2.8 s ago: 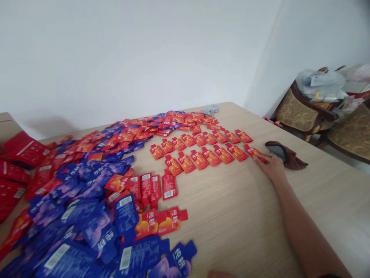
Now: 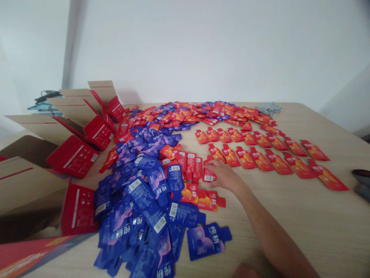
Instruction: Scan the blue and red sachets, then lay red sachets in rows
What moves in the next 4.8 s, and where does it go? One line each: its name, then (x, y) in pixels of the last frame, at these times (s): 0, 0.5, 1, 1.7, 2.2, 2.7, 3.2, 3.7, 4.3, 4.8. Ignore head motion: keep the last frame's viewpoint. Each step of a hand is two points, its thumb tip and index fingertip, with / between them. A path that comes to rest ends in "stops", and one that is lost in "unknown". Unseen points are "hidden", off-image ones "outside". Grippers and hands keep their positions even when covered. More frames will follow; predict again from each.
red sachet with orange fruit print: (210, 170) (215, 178) (237, 173) (248, 204) (244, 201) (227, 182) (227, 181) (231, 182) stops
right hand: (210, 187)/(204, 168) (221, 193)/(213, 187) (251, 178)/(245, 171) (269, 209)/(272, 198) (250, 211)/(243, 204) (232, 189)/(228, 183) (229, 187)/(228, 183) (235, 189)/(233, 183) (236, 189)/(234, 184) (204, 202)/(204, 194)

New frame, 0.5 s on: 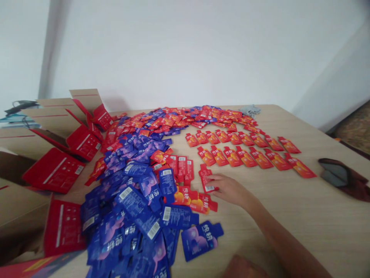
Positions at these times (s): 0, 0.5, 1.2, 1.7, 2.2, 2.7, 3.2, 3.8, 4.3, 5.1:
red sachet with orange fruit print: (206, 178) (226, 172) (238, 200) (234, 198) (217, 181) (217, 180) (221, 181) stops
red sachet with orange fruit print: (202, 202) (202, 202) (202, 202) (202, 202) (202, 202) (202, 202) (202, 202) (202, 202) (201, 203) (214, 199)
right hand: (212, 192)/(205, 187) (237, 175)/(232, 169) (254, 201)/(258, 191) (239, 206)/(233, 200) (221, 187)/(218, 182) (219, 185)/(218, 182) (224, 187)/(222, 182) (226, 186)/(223, 182) (196, 203)/(196, 195) (221, 210)/(216, 194)

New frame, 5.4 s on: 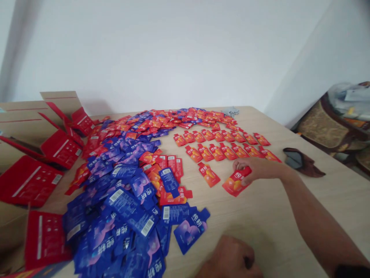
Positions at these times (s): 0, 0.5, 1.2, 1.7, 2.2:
red sachet with orange fruit print: (237, 181) (238, 186) (237, 189) (232, 181) (227, 178)
left hand: (256, 275)/(254, 276) (251, 274)/(250, 273) (253, 276)/(245, 271) outside/(246, 272) outside/(246, 275)
right hand: (243, 184)/(235, 173) (239, 184)/(229, 176) (238, 203)/(232, 187) (234, 194)/(228, 186) (232, 193)/(226, 184)

